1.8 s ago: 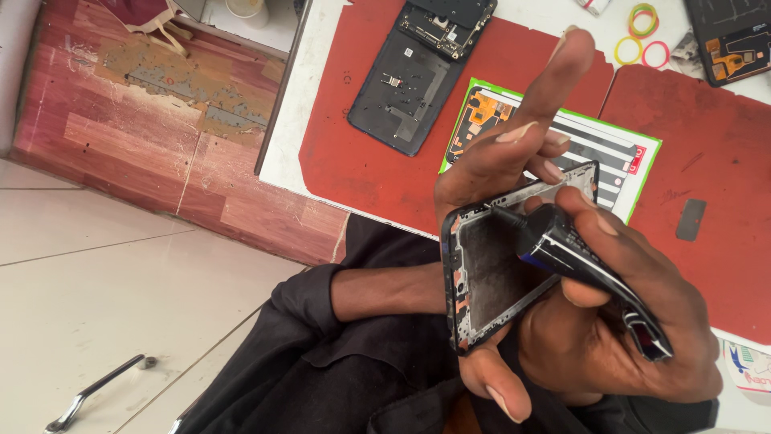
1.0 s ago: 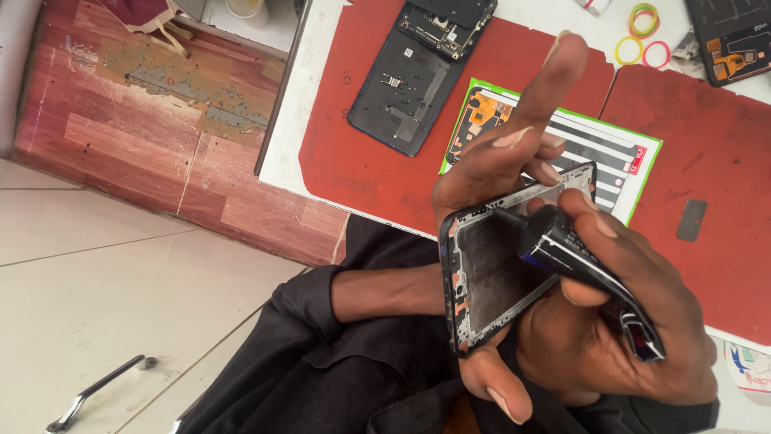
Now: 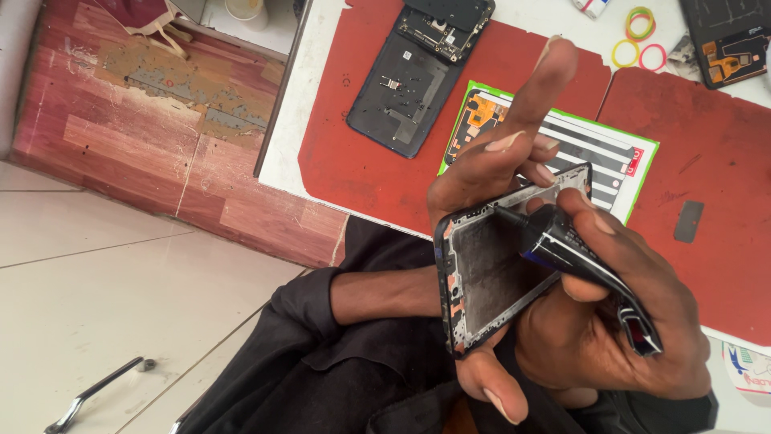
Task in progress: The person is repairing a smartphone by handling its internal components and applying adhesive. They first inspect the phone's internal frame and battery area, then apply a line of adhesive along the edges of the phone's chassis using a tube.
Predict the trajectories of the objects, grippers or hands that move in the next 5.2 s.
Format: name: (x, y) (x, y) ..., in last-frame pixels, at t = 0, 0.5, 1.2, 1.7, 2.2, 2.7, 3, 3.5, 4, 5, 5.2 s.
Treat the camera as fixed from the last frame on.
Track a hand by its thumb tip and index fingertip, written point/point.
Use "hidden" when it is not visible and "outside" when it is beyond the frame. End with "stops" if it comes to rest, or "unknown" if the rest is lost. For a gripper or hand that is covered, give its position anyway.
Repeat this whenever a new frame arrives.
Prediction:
phone chassis frame: (511, 258) (510, 258) (510, 260) (506, 260) (508, 261) (506, 261) (505, 260) (523, 244) (530, 227) (537, 198) (532, 198)
black adhesive tube: (577, 258) (581, 251) (584, 250) (586, 247) (586, 254) (586, 252) (631, 253) (687, 169) (750, 174) (592, 204) (584, 205)
left hand: (537, 198)/(521, 147) (544, 193)/(530, 143) (538, 193)/(523, 149) (513, 202)/(504, 156) (522, 205)/(508, 156) (510, 200)/(505, 161) (496, 275)/(498, 148) (451, 173)/(512, 78) (459, 107)/(604, 135) (483, 103)/(601, 104) (484, 100)/(595, 107)
right hand: (581, 247)/(591, 225) (587, 249)/(590, 226) (591, 249)/(595, 222) (589, 244)/(597, 216) (586, 248)/(599, 216) (590, 249)/(603, 213) (654, 262)/(674, 230) (692, 173)/(681, 147) (694, 181)/(691, 148) (591, 195)/(608, 174) (577, 205)/(599, 175)

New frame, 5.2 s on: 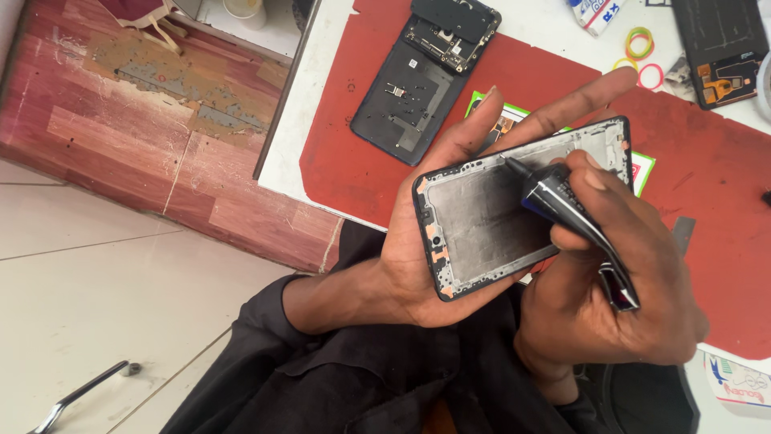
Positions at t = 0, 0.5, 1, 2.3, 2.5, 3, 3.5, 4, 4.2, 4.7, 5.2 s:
black adhesive tube: (573, 217) (574, 218) (583, 216) (580, 216) (583, 215) (589, 211) (591, 216) (592, 217) (600, 213) (601, 213) (610, 211)
left hand: (477, 107)/(587, 118) (487, 93)/(599, 109) (497, 88)/(624, 97) (480, 114)/(592, 118) (479, 113)/(593, 117) (482, 102)/(607, 97) (477, 120)/(592, 120) (474, 118)/(592, 124) (477, 119)/(592, 124) (479, 119)/(592, 125) (481, 123)/(589, 128)
right hand: (566, 216)/(589, 187) (567, 218)/(589, 189) (586, 204)/(599, 185) (593, 200)/(598, 186) (594, 200)/(599, 188) (606, 195)/(603, 186) (611, 194)/(609, 187) (616, 195)/(614, 189) (616, 195)/(618, 185) (621, 193)/(623, 183) (622, 190)/(629, 183)

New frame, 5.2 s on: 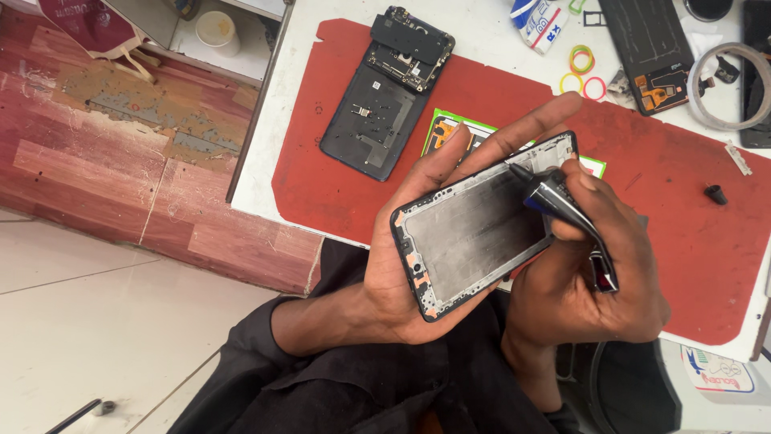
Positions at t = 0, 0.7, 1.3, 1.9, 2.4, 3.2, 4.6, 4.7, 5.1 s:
black adhesive tube: (566, 210) (569, 208) (571, 208) (580, 201) (580, 201) (591, 198) (616, 189) (648, 192) (649, 210)
left hand: (445, 138)/(540, 137) (445, 130)/(541, 134) (445, 131)/(541, 133) (449, 132)/(544, 133) (448, 132)/(545, 130) (446, 140)/(544, 133) (446, 129)/(545, 129) (440, 132)/(538, 127) (407, 118)/(549, 125)
right hand: (575, 190)/(579, 184) (580, 192)/(583, 179) (584, 193)/(583, 181) (591, 183)/(595, 178) (591, 191)/(593, 176) (601, 186)/(604, 177) (631, 182)/(640, 171) (657, 191)/(666, 176) (659, 212)/(690, 181)

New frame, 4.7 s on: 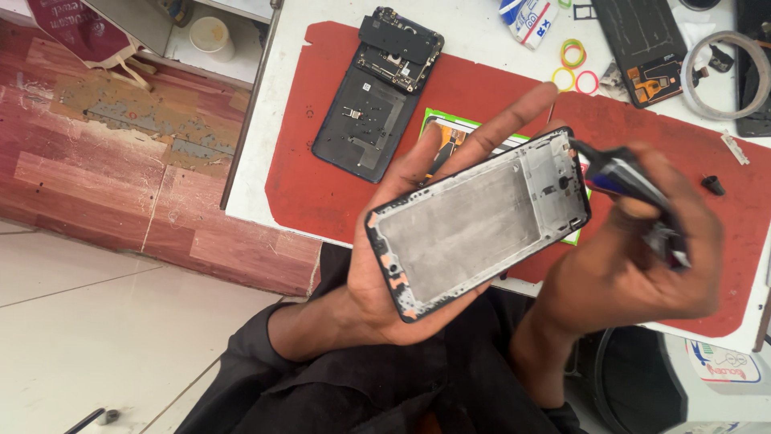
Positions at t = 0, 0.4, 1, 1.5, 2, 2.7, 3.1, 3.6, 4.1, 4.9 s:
phone chassis frame: (478, 223) (463, 224) (457, 222) (457, 221) (455, 220) stops
black adhesive tube: (634, 186) (634, 204) (582, 200) (585, 194) (577, 191) (594, 181) (593, 182) (595, 182) stops
left hand: (422, 134)/(521, 125) (388, 122)/(532, 123) (386, 122)/(523, 116) (389, 121)/(524, 116) (390, 124)/(517, 117) (386, 128)/(504, 130) (388, 127)/(514, 117) stops
right hand: (641, 184)/(651, 168) (643, 205)/(674, 173) (588, 183)/(608, 168) (591, 177)/(608, 167) (589, 169)/(605, 159) (602, 163)/(616, 151) (600, 162)/(613, 153) (598, 161)/(615, 153) (605, 162)/(619, 154) (612, 162)/(625, 154)

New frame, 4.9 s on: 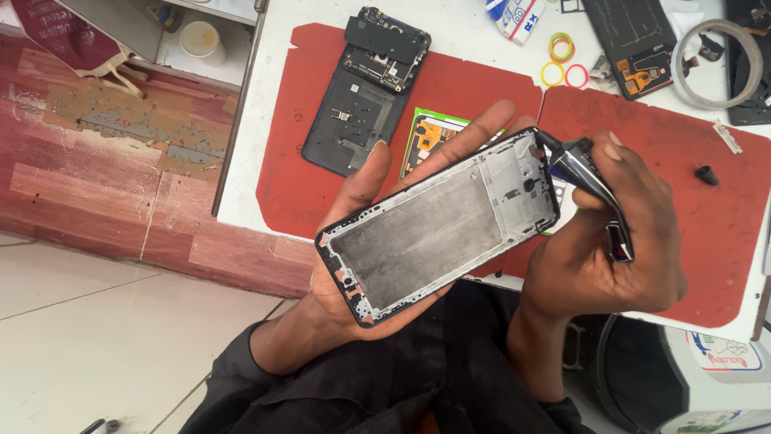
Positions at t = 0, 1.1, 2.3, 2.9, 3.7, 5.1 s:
phone chassis frame: (437, 227) (437, 228) (437, 228) (435, 227) (436, 227) (463, 224)
black adhesive tube: (587, 177) (588, 178) (589, 183) (583, 182) (581, 184) (499, 173)
left hand: (371, 134)/(499, 116) (375, 139)/(495, 115) (379, 143)/(493, 115) (378, 153)/(491, 113) (386, 152)/(492, 113) (401, 161)/(461, 117)
right hand: (598, 159)/(611, 151) (601, 160)/(611, 151) (613, 175)/(618, 154) (604, 172)/(611, 153) (599, 172)/(607, 154) (486, 168)/(508, 141)

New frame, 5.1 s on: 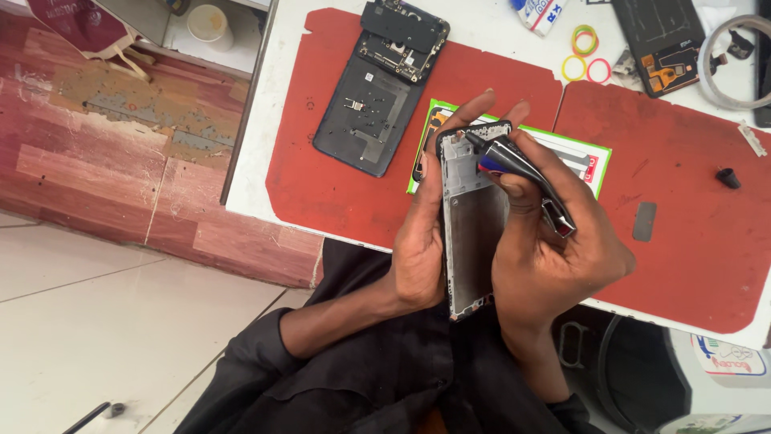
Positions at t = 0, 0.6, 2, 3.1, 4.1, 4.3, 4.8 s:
right hand: (507, 162)/(532, 135) (497, 161)/(519, 142) (509, 164)/(533, 142) (510, 159)/(535, 144) (517, 158)/(541, 141) (518, 159)/(542, 138) (525, 163)/(547, 140)

